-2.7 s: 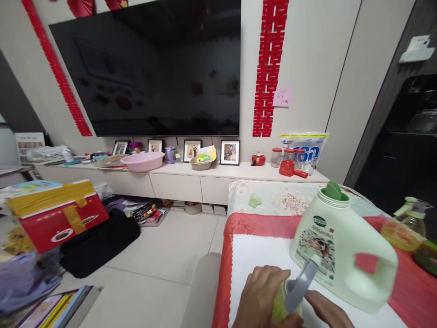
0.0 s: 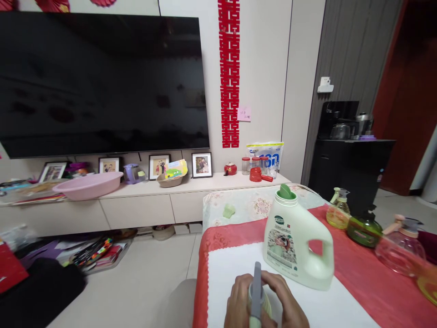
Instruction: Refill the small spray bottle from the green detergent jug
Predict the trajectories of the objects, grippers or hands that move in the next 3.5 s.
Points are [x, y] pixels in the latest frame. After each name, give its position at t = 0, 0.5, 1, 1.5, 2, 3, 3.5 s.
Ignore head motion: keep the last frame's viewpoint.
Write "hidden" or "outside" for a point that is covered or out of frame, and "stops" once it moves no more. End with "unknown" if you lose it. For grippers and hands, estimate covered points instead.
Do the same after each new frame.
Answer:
grey and green trigger spray head: hidden [295, 294] [377, 312] [295, 322] stops
pale green detergent jug: [295, 241] [295, 241] [295, 241] [295, 241] [295, 241] [301, 266] [304, 276]

